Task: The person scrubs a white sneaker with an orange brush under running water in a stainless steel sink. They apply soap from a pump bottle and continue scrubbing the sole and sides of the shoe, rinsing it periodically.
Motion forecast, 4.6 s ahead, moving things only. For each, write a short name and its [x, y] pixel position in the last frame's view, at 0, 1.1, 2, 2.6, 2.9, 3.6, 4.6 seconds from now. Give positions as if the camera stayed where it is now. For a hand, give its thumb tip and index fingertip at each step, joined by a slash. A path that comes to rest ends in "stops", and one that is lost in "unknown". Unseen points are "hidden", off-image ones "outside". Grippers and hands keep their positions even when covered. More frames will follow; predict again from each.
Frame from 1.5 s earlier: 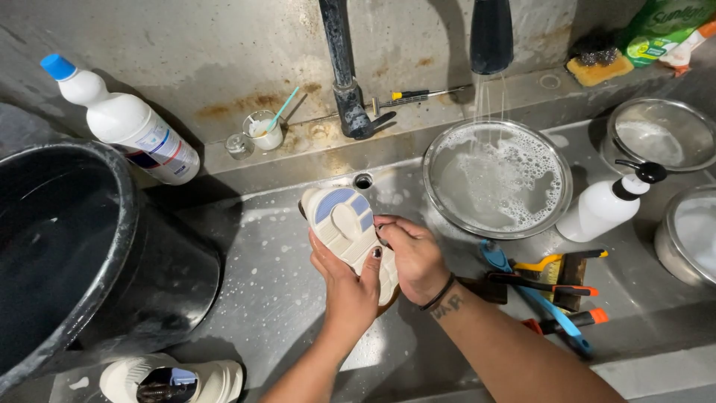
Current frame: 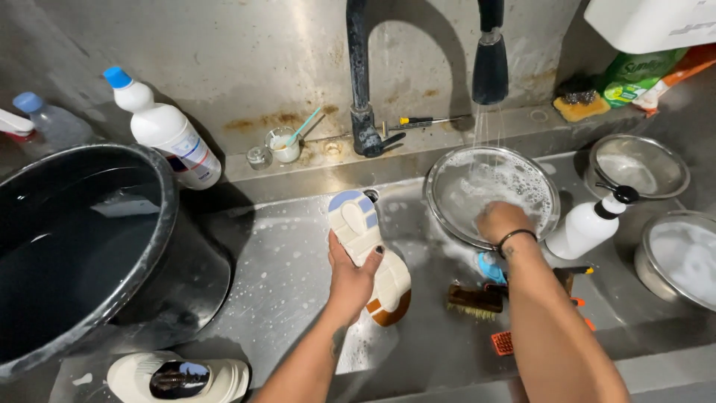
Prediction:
white sneaker with blue and orange sole: [369, 255] [357, 259] [342, 230] [344, 230] [344, 232] [358, 239] [341, 232]
left hand: [379, 252]/[329, 235] [366, 242]/[328, 220] [354, 244]/[315, 215] [361, 252]/[315, 213] [362, 246]/[313, 212] [369, 249]/[323, 212] [334, 223]/[305, 210]
right hand: [480, 216]/[486, 219] [446, 162]/[445, 155] [352, 241]/[341, 215] [363, 229]/[344, 213] [370, 240]/[348, 229] [378, 242]/[360, 230] [370, 261]/[365, 216]

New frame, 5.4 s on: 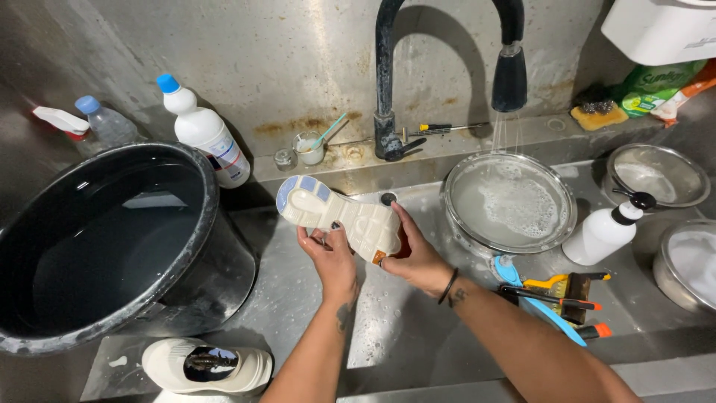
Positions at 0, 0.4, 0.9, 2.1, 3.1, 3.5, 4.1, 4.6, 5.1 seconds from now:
white sneaker with blue and orange sole: [341, 217] [339, 218] [338, 219] [338, 218] [336, 228] [329, 228] stops
left hand: [336, 224]/[302, 224] [333, 225]/[301, 224] [335, 227]/[304, 222] [340, 229]/[309, 225] [358, 217]/[327, 229] [331, 208]/[304, 246] [342, 215]/[291, 245] [349, 217]/[303, 241] [339, 216]/[296, 240]
right hand: [379, 264]/[392, 200] [381, 265]/[391, 200] [384, 260]/[392, 201] [392, 252]/[401, 193] [394, 259]/[406, 199] [379, 256]/[386, 241] [378, 254]/[377, 253] [380, 259]/[371, 259] [384, 257]/[382, 247]

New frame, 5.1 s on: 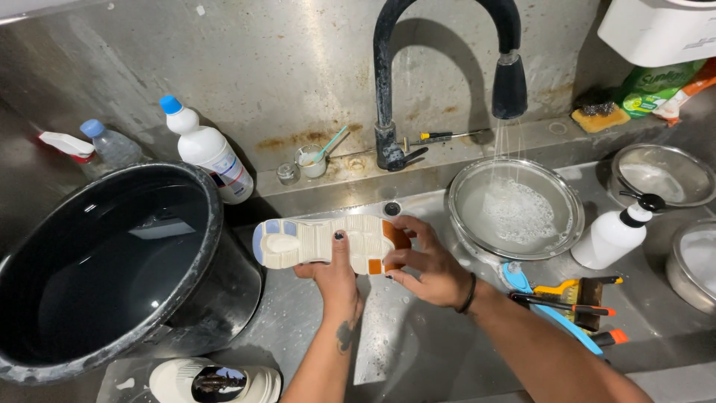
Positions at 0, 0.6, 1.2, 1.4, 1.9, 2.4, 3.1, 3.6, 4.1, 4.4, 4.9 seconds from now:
small yellow and black screwdriver: [440, 135] [440, 135] [440, 135] [440, 135] [425, 143] [488, 193] [423, 261] [419, 282] [407, 289] [424, 271] [480, 187]
left hand: [341, 231]/[299, 256] [342, 232]/[295, 253] [333, 236]/[284, 262] [332, 237]/[293, 256] [335, 248]/[303, 276] [327, 241]/[303, 253] [355, 243]/[315, 262] [348, 233]/[303, 270] [334, 237]/[297, 285] [332, 243]/[296, 288] [351, 240]/[312, 260]
right hand: [388, 270]/[385, 260] [386, 267]/[378, 268] [420, 226]/[401, 209] [439, 160]/[440, 160] [437, 149]/[430, 140] [488, 195]/[496, 201] [405, 265]/[409, 264] [407, 281]/[400, 282] [391, 289]/[392, 282] [420, 278]/[413, 272] [472, 194]/[481, 209]

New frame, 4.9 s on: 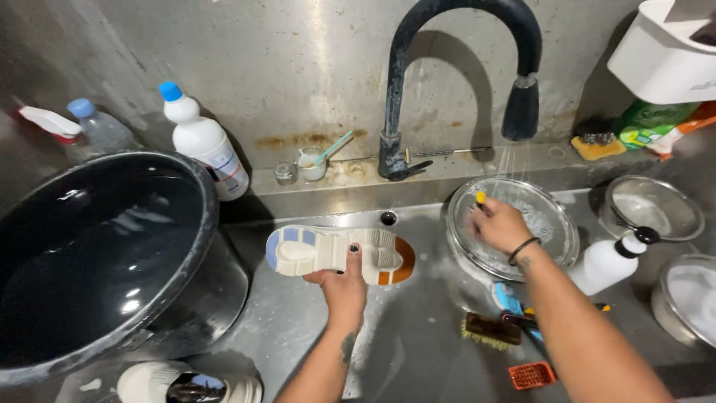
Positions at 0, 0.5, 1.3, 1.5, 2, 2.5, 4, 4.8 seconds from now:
white sneaker with blue and orange sole: [339, 254] [351, 257] [379, 249] [381, 284] [369, 296] [372, 291] [395, 256] [379, 287]
small yellow and black screwdriver: [482, 204] [483, 161] [448, 156] stops
white soap bottle with black pump: [606, 264] [606, 264] [606, 264] [606, 264] [606, 264] [602, 269] [475, 294] [614, 266]
left hand: [351, 247]/[307, 264] [371, 254]/[316, 282] [375, 260]/[318, 246] [359, 327]/[335, 256] [349, 325]/[329, 273] [364, 316]/[336, 272] [385, 296]/[354, 264] [367, 311]/[341, 272]
right hand: [473, 210]/[480, 225] [471, 154]/[471, 163] [411, 300]/[428, 241] [427, 312]/[414, 254] [485, 325]/[484, 321] [600, 257]/[651, 224] [463, 259]/[475, 219] [628, 253]/[656, 229]

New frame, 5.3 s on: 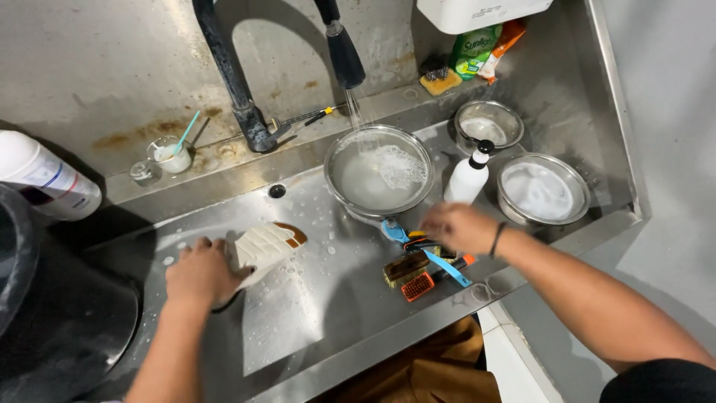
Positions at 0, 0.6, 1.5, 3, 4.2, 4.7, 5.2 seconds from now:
white sneaker with blue and orange sole: [257, 252] [248, 247] [250, 254] [244, 275] [255, 271] [260, 267] [260, 267]
orange brush with black handle: [437, 275] [431, 276] [405, 237] [350, 196] [297, 255] [298, 229] [290, 238]
light blue long-handled brush: [431, 255] [431, 255] [456, 266] [305, 227] stops
left hand: [251, 269]/[222, 243] [237, 266]/[218, 235] [239, 277]/[220, 244] [244, 299]/[215, 283] [246, 285]/[241, 281] [268, 287]/[242, 280] [266, 288]/[239, 280]
right hand: [424, 235]/[422, 230] [442, 282]/[443, 275] [412, 245]/[398, 246] [333, 195]/[346, 210] [274, 257]/[288, 259] [284, 233]/[297, 237] [276, 240]/[290, 249]

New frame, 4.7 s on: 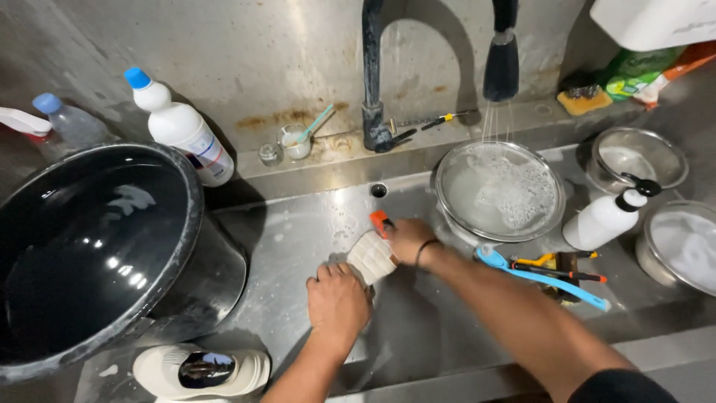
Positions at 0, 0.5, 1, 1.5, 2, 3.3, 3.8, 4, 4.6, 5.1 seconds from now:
orange brush with black handle: [389, 231] [380, 238] [401, 255] [415, 251] [399, 267] [406, 230] [384, 253] [371, 240] [376, 228] [388, 233]
right hand: [388, 237]/[398, 242] [380, 242]/[390, 253] [398, 255]/[408, 269] [412, 241]/[417, 257] [400, 268]/[412, 280] [401, 228]/[411, 246] [385, 258]/[399, 270] [373, 245]/[384, 255] [378, 247]/[387, 255] [392, 233]/[403, 246]

